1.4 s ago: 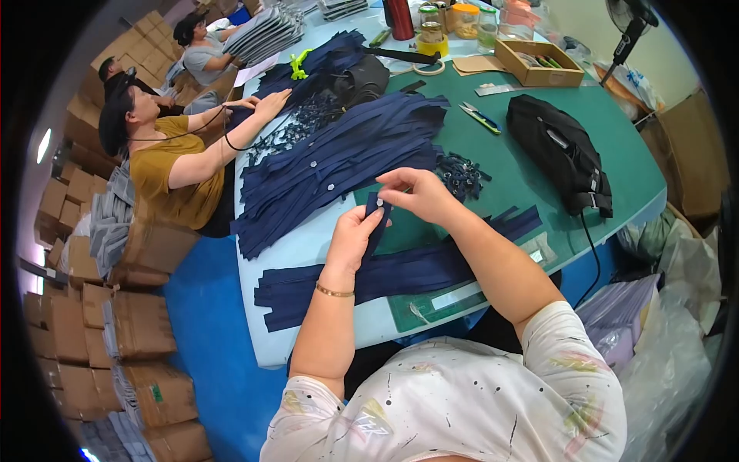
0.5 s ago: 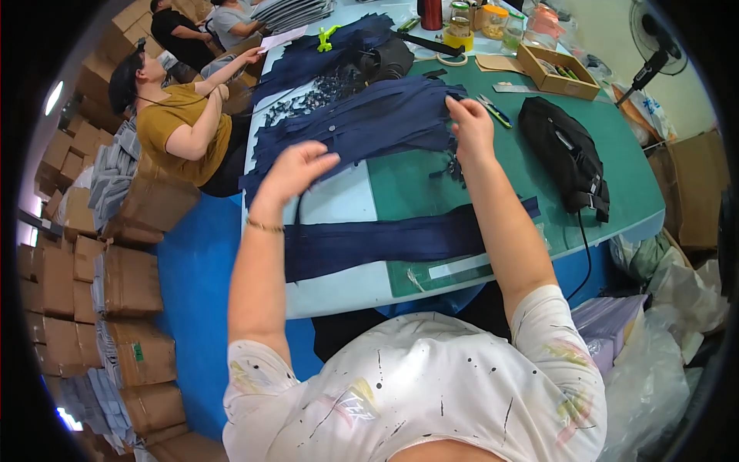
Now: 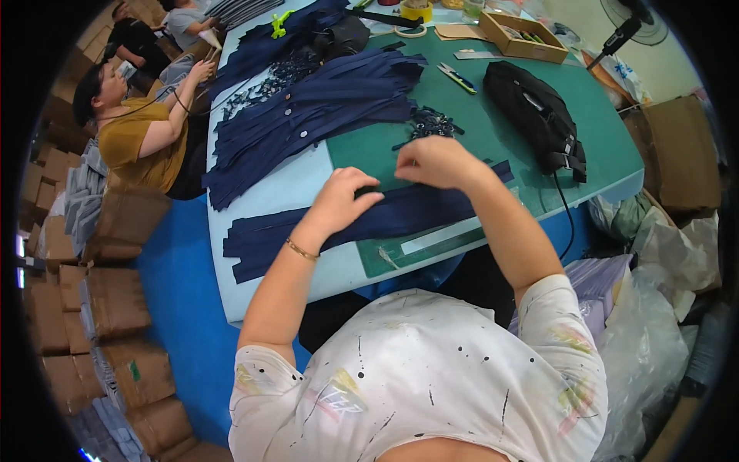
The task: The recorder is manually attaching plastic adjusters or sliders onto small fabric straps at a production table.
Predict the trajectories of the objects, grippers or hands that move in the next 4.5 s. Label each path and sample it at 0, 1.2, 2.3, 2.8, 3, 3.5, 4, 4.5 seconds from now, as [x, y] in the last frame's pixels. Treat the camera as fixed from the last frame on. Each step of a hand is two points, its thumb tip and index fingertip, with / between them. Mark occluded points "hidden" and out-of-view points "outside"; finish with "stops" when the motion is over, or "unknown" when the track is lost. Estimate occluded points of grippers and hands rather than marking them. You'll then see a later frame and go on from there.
navy zipper strap: [387, 194] [381, 182] [381, 220] [361, 188] [361, 189] [364, 187] [361, 188] [359, 191]
small metal slider with pull tab: hidden hidden hidden hidden hidden [384, 114] [349, 133] [350, 136]
left hand: [376, 195]/[373, 184] [367, 195]/[367, 181] [384, 205]/[387, 194] [344, 137]/[351, 137] [356, 150]/[358, 142] [350, 144]/[355, 141] stops
right hand: [403, 177]/[406, 169] [430, 164]/[429, 156] [392, 199]/[388, 206] [416, 139]/[415, 139] [416, 141]/[415, 140] [387, 113]/[382, 116] [356, 125]/[353, 128] [357, 132]/[354, 132]

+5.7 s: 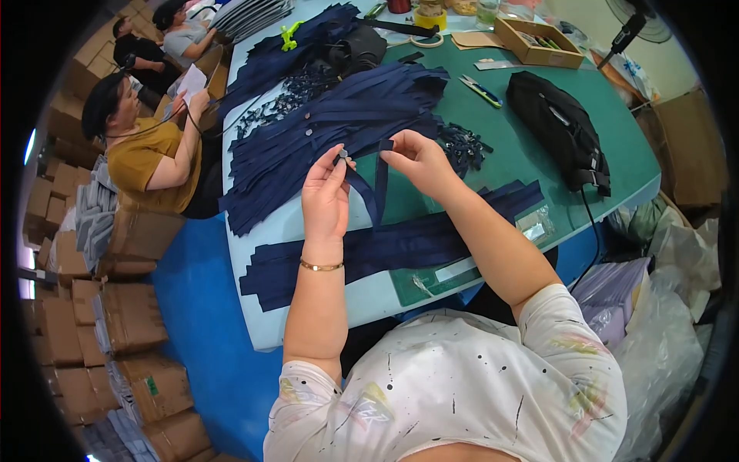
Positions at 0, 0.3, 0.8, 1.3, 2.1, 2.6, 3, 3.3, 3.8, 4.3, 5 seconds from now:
navy zipper strap: [375, 210] [375, 226] [389, 223] [391, 224] [387, 216] [380, 216] [382, 216] [384, 212] [385, 211] [387, 211] [388, 216]
small metal slider with pull tab: [343, 154] [356, 159] [365, 168] [369, 173] [372, 165] [373, 169] [375, 169] [376, 164] [374, 168] [375, 170] [382, 176]
left hand: [341, 163]/[339, 146] [354, 167]/[355, 152] [362, 174]/[366, 158] [363, 179]/[368, 163] [372, 176]/[377, 177] [371, 176]/[374, 174] [371, 176]/[374, 175] [377, 178]/[383, 179] [378, 180]/[386, 184] [379, 180]/[386, 182] [385, 190]/[392, 193]
right hand: [383, 153]/[386, 153] [375, 164]/[373, 160] [380, 169]/[381, 169] [382, 176]/[384, 176] [383, 170]/[374, 151] [383, 174]/[372, 161] [384, 175]/[374, 161] [385, 171]/[375, 156] [385, 173]/[375, 160] [386, 175]/[376, 161] [387, 176]/[386, 171]

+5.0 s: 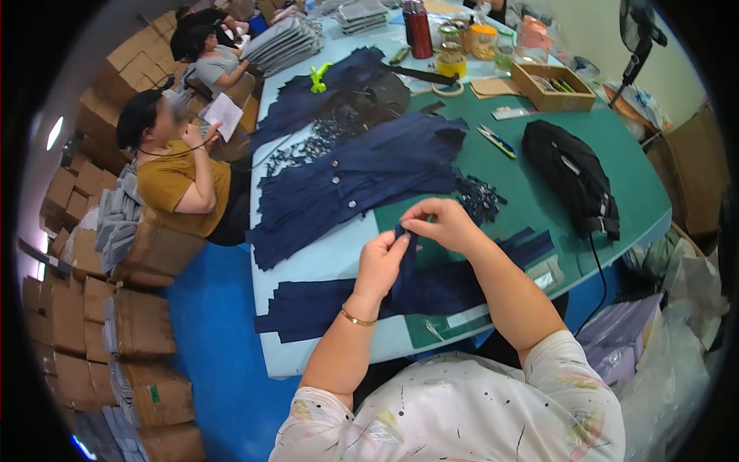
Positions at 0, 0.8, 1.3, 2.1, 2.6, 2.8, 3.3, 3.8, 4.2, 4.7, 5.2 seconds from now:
navy zipper strap: [406, 263] [400, 254] [400, 261] [393, 243] [371, 152] [372, 160] hidden hidden hidden hidden hidden
navy zipper strap: hidden hidden hidden hidden hidden hidden [466, 261] [457, 254] [435, 251] [441, 269] [417, 259]
small metal slider with pull tab: [403, 224] [403, 219] [399, 224] [401, 210] [336, 163] stops
left hand: [405, 238]/[411, 241] [403, 234]/[410, 239] [404, 235]/[412, 238] [396, 234]/[400, 239] [306, 177]/[293, 161] [400, 228]/[397, 217] [448, 276]/[442, 265] [437, 271]/[448, 249] [441, 263]/[431, 236] [441, 264]/[444, 254] [414, 232]/[417, 231]
right hand: [407, 226]/[406, 221] [406, 220]/[409, 214] [404, 227]/[407, 219] [405, 215]/[406, 212] [441, 121]/[438, 123] [459, 171]/[458, 171] [487, 282]/[489, 271] [476, 250]/[484, 242] [451, 251]/[455, 241] [455, 261]/[458, 244] [431, 238]/[438, 218]

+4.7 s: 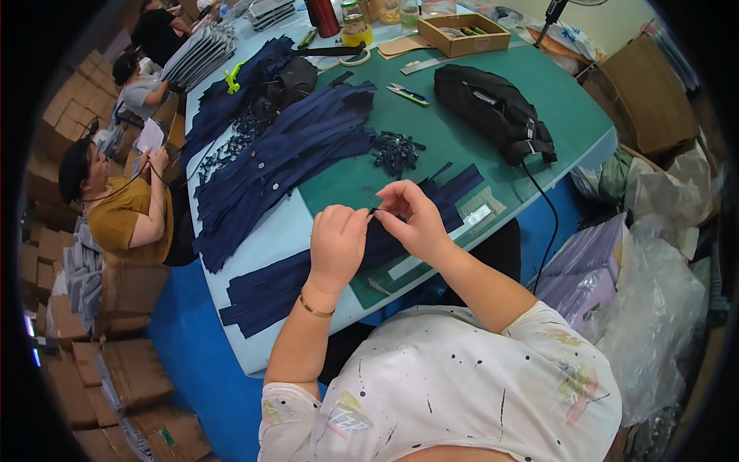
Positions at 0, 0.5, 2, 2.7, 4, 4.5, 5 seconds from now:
navy zipper strap: [367, 225] [342, 222] [323, 227] [322, 229] [310, 227] [315, 228] [318, 228]
small metal slider with pull tab: hidden hidden [313, 184] [320, 188] [274, 187] [301, 189] [305, 191]
left hand: [366, 222]/[366, 211] [327, 196]/[332, 194] [308, 192]/[308, 186] [313, 196]/[318, 192] [276, 193]/[271, 180] [300, 196]/[297, 181] [303, 199]/[301, 184]
right hand: [379, 215]/[377, 197] [353, 199]/[356, 179] [317, 183]/[309, 182] [325, 184]/[315, 187] [315, 181]/[319, 176] [311, 194]/[313, 191] [315, 195]/[320, 195]

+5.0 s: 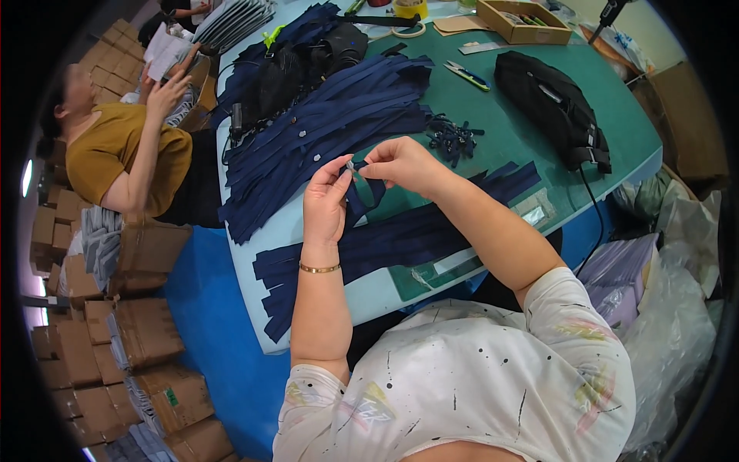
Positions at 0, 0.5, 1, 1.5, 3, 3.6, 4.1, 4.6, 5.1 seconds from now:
navy zipper strap: [361, 207] [362, 207] [365, 206] [365, 198] [369, 201] [368, 205] [370, 207] [369, 195] [372, 191]
small metal slider with pull tab: [350, 165] [350, 166] [359, 169] [354, 164] [358, 168] [360, 173] [364, 174] [360, 163] [360, 164]
left hand: [347, 173]/[346, 157] [346, 173]/[347, 158] [356, 176]/[359, 162] [352, 174]/[354, 157] [352, 171]/[356, 164] [352, 174]/[356, 166] [361, 177]/[363, 169] [356, 172]/[353, 158] [368, 178]/[372, 191]
right hand: [361, 171]/[366, 171] [363, 168]/[366, 169] [369, 175]/[375, 171] [363, 170]/[361, 162] [368, 177]/[362, 165] [371, 179]/[371, 156] [373, 179]/[375, 156] [369, 168]/[360, 159] [369, 169]/[357, 159]

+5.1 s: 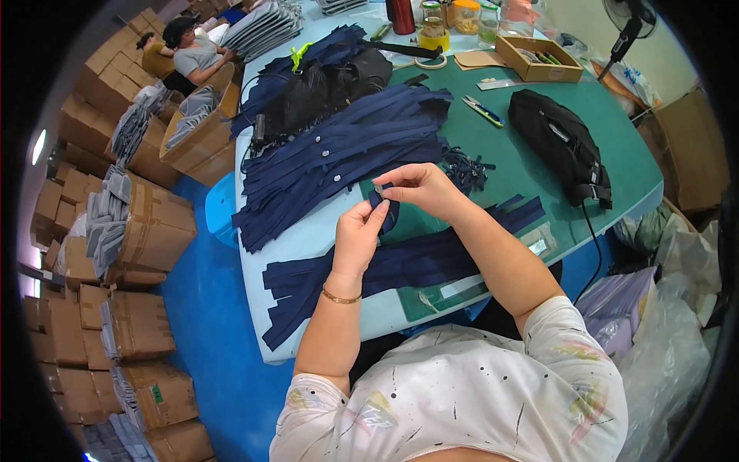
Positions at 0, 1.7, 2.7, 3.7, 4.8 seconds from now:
left hand: [384, 203]/[387, 215] [383, 202]/[391, 203] [377, 203]/[379, 197] [376, 201]/[381, 199] [378, 206]/[386, 210]

